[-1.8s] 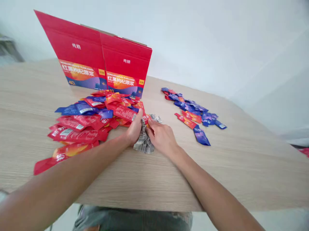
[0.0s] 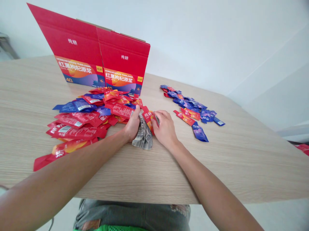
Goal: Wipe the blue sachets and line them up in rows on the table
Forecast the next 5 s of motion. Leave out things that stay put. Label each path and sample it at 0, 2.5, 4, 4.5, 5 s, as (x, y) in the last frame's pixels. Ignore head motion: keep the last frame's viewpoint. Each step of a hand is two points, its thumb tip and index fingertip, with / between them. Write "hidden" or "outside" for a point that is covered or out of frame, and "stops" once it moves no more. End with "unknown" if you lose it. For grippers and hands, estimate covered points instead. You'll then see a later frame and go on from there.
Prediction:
striped grey cloth: (143, 137) (147, 130) (142, 138) (144, 136) (142, 138)
red sachet: (148, 118) (80, 90) stops
blue sachet: (199, 133) (201, 135) (146, 115) (153, 117) (146, 120)
right hand: (152, 119)/(150, 115) (188, 127)/(191, 124) (144, 126)/(143, 123) (161, 119)/(166, 106) (144, 127)/(141, 122)

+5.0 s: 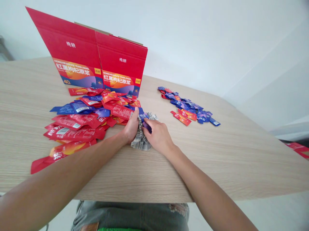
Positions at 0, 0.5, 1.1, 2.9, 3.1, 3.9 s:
striped grey cloth: (141, 139) (141, 137) (140, 138) (143, 142) (141, 146) (147, 133)
blue sachet: (144, 121) (150, 120) (144, 122) (89, 92) (80, 99) (91, 102)
left hand: (139, 107)/(152, 108) (140, 106)/(156, 109) (140, 105)/(154, 110) (149, 114)/(151, 113) (150, 117)/(148, 114) (150, 110)/(156, 119)
right hand: (143, 128)/(140, 123) (155, 122)/(153, 113) (145, 127)/(139, 121) (103, 92)/(100, 86) (93, 96)/(89, 88) unknown

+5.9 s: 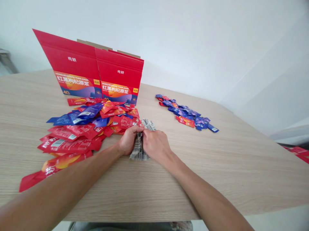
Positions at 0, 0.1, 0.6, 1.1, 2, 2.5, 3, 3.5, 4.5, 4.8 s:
striped grey cloth: (139, 146) (140, 147) (140, 146) (138, 145) (139, 147) (142, 145) (140, 151) (144, 141) (144, 141) (141, 144)
red sachet: (143, 130) (146, 128) (145, 124) (139, 125) (139, 126) (148, 118) (103, 101) (110, 103) stops
red sachet: (185, 121) (185, 121) (185, 121) (185, 121) (185, 121) (185, 121) (185, 121) (185, 121) (168, 120) (149, 126)
left hand: (144, 124)/(151, 124) (144, 121)/(154, 123) (141, 120)/(154, 122) (138, 117)/(153, 119) (138, 118)/(153, 122) (139, 118)/(154, 122) (142, 124)/(148, 124) (141, 120)/(153, 121) stops
right hand: (145, 133)/(143, 135) (148, 127)/(145, 132) (145, 131)/(143, 126) (143, 135)/(137, 131) (143, 137)/(140, 131) (149, 113)/(154, 104) (109, 101)/(111, 95) (135, 106)/(134, 103) (169, 120)/(167, 121) (152, 126)/(153, 120)

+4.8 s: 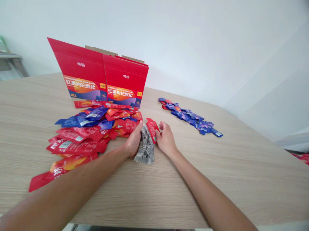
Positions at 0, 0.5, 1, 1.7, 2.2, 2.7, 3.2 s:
red sachet: (153, 129) (146, 130) (144, 133) (149, 128) (146, 134) (151, 130) (147, 134)
right hand: (156, 130)/(157, 123) (145, 139)/(145, 126) (146, 143)/(141, 128) (150, 135)/(146, 130) (148, 139)/(142, 127) (152, 134)/(149, 128) (149, 144)/(143, 132)

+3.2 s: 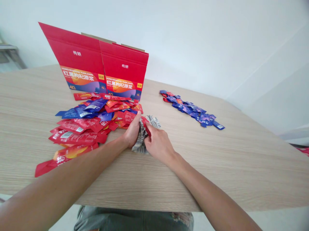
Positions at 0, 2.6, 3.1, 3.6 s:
striped grey cloth: (141, 139) (151, 135) (150, 138) (179, 148)
red and orange sachet: (69, 154) (59, 148) (66, 147) (66, 147)
left hand: (142, 109)/(158, 117) (154, 118)/(155, 122) (160, 124)/(156, 127) (182, 135)/(183, 133)
right hand: (149, 136)/(142, 124) (65, 141)/(65, 138) (175, 141)/(178, 126) (182, 117)/(185, 109)

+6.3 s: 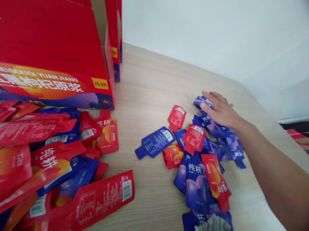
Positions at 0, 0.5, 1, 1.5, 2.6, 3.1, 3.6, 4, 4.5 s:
pile of blue and red sachets: (205, 157) (201, 156) (214, 193) outside hidden hidden hidden hidden hidden
blue sachet: (156, 142) (156, 142) (156, 142) (156, 142) (156, 142) (156, 142) (156, 142) (143, 139) outside
right hand: (197, 106)/(199, 97) (195, 117)/(201, 108) (203, 132)/(205, 117) (165, 123)/(171, 108) (215, 192)/(206, 151) unknown

